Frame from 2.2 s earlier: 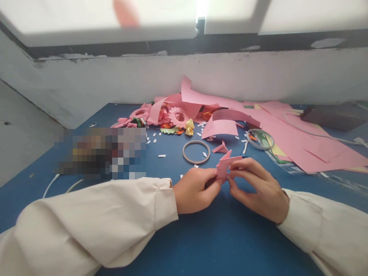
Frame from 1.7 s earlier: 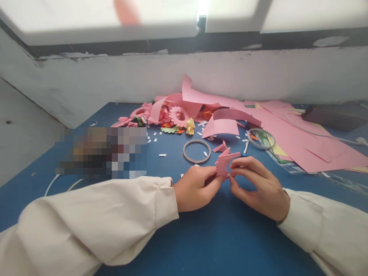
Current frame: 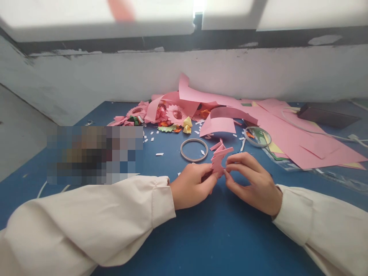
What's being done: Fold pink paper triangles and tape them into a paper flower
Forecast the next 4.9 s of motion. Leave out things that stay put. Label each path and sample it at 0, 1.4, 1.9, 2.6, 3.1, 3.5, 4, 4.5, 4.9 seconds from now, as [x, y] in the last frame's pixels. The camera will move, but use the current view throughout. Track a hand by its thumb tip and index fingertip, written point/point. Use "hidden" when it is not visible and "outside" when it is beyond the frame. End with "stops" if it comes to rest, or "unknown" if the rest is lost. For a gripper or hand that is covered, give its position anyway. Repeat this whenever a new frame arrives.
pink folded paper flower assembly: [219, 161] [219, 162] [219, 162] [217, 161] [217, 162] [216, 158] [207, 152] [219, 166] [219, 174]
pink folded paper triangle: [217, 145] [217, 145] [217, 145] [217, 145] [217, 145] [217, 145] [217, 145] [217, 145] [234, 144]
left hand: [221, 173]/[213, 188] [220, 173]/[213, 189] [218, 173]/[214, 189] [216, 173]/[212, 187] [216, 173]/[213, 189] [218, 172]/[214, 186] [215, 163]/[211, 178] [217, 172]/[207, 187] [211, 181]/[222, 178]
right hand: [228, 172]/[225, 173] [226, 172]/[226, 174] [227, 172]/[225, 174] [226, 172]/[225, 174] [227, 170]/[226, 173] [228, 164]/[226, 164] [229, 152]/[231, 148] [226, 153]/[225, 149] [231, 149]/[231, 153]

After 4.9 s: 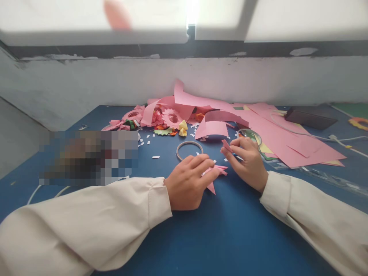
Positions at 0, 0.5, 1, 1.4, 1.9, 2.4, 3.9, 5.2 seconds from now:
pink folded paper flower assembly: [214, 175] [212, 180] [210, 176] [208, 170] [209, 176] [208, 177] [211, 182] [211, 181]
pink folded paper triangle: [226, 145] [233, 150] [231, 154] [239, 155] [230, 165] [224, 162] [222, 172] [223, 172]
left hand: [206, 181]/[217, 178] [212, 182]/[211, 176] [218, 189]/[199, 179] [210, 176]/[201, 173] [214, 183]/[204, 178] [215, 184]/[204, 179] [221, 191]/[203, 180] [219, 189]/[203, 182]
right hand: [224, 150]/[225, 155] [230, 153]/[225, 156] [225, 159]/[222, 157] [228, 157]/[226, 172] [218, 172]/[220, 184] [217, 171]/[218, 183] [217, 174]/[224, 191] [219, 174]/[223, 192]

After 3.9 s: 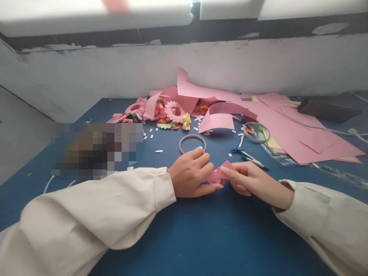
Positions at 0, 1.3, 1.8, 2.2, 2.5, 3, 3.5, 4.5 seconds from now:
pink folded paper flower assembly: [214, 177] [214, 177] [214, 184] [215, 187] [215, 187] [216, 188] [213, 165] [218, 180]
pink folded paper triangle: [226, 169] [226, 170] [230, 177] [231, 178] [231, 178] [232, 182] [233, 186] [221, 208]
left hand: [223, 187]/[206, 175] [221, 185]/[206, 177] [225, 193]/[209, 180] [224, 195]/[208, 182] [225, 195]/[210, 183] [223, 194]/[210, 181] [226, 172]/[213, 190] [220, 195]/[208, 200]
right hand: [220, 170]/[227, 186] [222, 170]/[226, 187] [218, 179]/[228, 192] [218, 181]/[234, 194] [217, 183]/[238, 194] [219, 182]/[235, 197] [223, 174]/[224, 185] [224, 169]/[218, 174]

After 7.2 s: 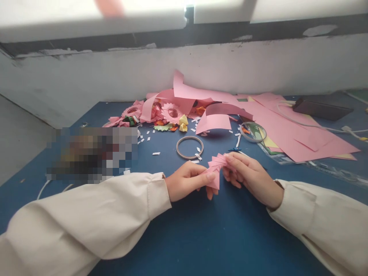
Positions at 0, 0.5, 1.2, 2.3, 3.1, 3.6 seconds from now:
pink folded paper flower assembly: [215, 169] [222, 192] [213, 176] [211, 177] [209, 167] [208, 167]
pink folded paper triangle: [213, 182] [233, 206] [200, 191] [199, 189] hidden hidden
left hand: [219, 176]/[216, 198] [225, 203]/[223, 203] [218, 167]/[213, 183] [219, 173]/[222, 188] [220, 169]/[214, 178] [220, 168]/[214, 178]
right hand: [225, 157]/[225, 170] [222, 185]/[221, 201] [224, 173]/[232, 191] [221, 175]/[227, 186] [220, 170]/[219, 166] [217, 170]/[216, 183]

